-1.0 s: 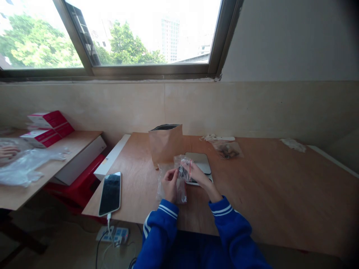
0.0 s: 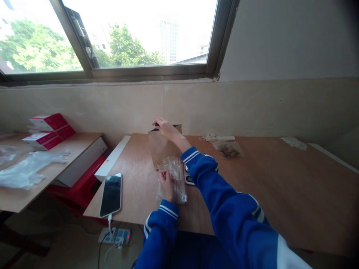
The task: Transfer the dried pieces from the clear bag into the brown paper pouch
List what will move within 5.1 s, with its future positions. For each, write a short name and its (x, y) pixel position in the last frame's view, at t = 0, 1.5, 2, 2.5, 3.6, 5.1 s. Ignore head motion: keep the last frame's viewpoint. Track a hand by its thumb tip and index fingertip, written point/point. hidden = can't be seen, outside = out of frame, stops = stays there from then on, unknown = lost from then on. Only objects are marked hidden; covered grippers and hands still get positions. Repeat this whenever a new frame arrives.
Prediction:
small clear zip bag: (171, 169) (174, 171) (175, 170) (189, 175) (181, 183) (181, 183)
clear zip bag of brown dried slices: (228, 149) (228, 149) (228, 149) (228, 149) (228, 149) (240, 182)
right hand: (156, 125)/(152, 125) (152, 140)/(154, 140) (158, 129)/(159, 133) (194, 163)/(191, 167) (196, 173)/(193, 176) (248, 178)/(247, 176)

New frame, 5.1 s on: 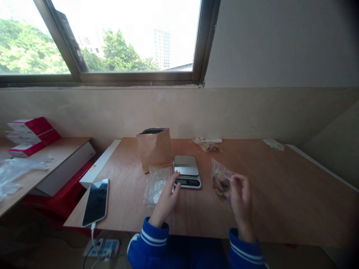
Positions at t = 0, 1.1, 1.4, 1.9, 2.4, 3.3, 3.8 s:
clear zip bag of brown dried slices: (222, 182) (178, 177) (178, 177) (178, 179) (179, 180) (175, 180) (175, 180)
left hand: (179, 184)/(180, 173) (184, 185)/(184, 185) (186, 185)/(185, 190) (183, 185)/(183, 191) (182, 186)/(183, 192) (175, 183)/(178, 190) (175, 182)/(178, 190)
right hand: (229, 178)/(229, 176) (186, 191)/(182, 190) (187, 189)/(183, 188) (186, 191)/(181, 188) (185, 190)/(182, 190) (179, 189)/(177, 191) (179, 188)/(177, 190)

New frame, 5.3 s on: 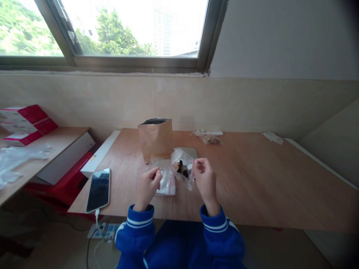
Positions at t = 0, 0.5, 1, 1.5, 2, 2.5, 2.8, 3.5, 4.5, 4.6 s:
clear zip bag of brown dried slices: (183, 167) (172, 172) (169, 167) (168, 171) (166, 171) (165, 173) (162, 169) stops
bunch of tan dried slices: hidden hidden hidden hidden (170, 167) (169, 170) (175, 150) (149, 120) (156, 126) (157, 126)
left hand: (160, 172)/(157, 183) (159, 165)/(176, 164) (164, 166)/(167, 165) (163, 167)/(165, 167) (159, 168)/(161, 167) unknown
right hand: (195, 161)/(196, 165) (187, 159)/(186, 161) (179, 162)/(171, 162) (163, 166)/(164, 164) (164, 174)/(165, 172) (162, 179)/(162, 173) (169, 151)/(166, 146) (146, 122)/(142, 118) (151, 126)/(156, 129) (151, 126)/(156, 131)

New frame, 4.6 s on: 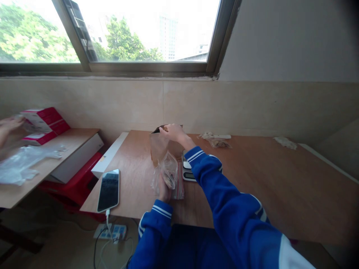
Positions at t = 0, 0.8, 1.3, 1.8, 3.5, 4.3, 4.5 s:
bunch of dark brown dried slices: hidden hidden hidden (171, 176) (169, 116) hidden hidden
right hand: (160, 129)/(164, 133) (161, 124)/(163, 128) (172, 138)/(168, 143) (170, 172)/(175, 177) (168, 117)/(166, 114) (163, 129)/(163, 133) (172, 131)/(168, 132)

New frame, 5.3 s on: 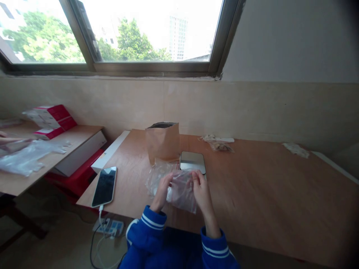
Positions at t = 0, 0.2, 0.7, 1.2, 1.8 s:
clear zip bag of brown dried slices: (182, 190) (181, 196) (163, 180) stops
left hand: (174, 174)/(181, 175) (177, 170)/(179, 174) (161, 161)/(157, 156) (176, 182)/(176, 169) (172, 181)/(172, 169)
right hand: (194, 172)/(189, 176) (190, 176)/(184, 177) (202, 186)/(198, 180) (199, 184)/(194, 180) (183, 171)/(179, 167)

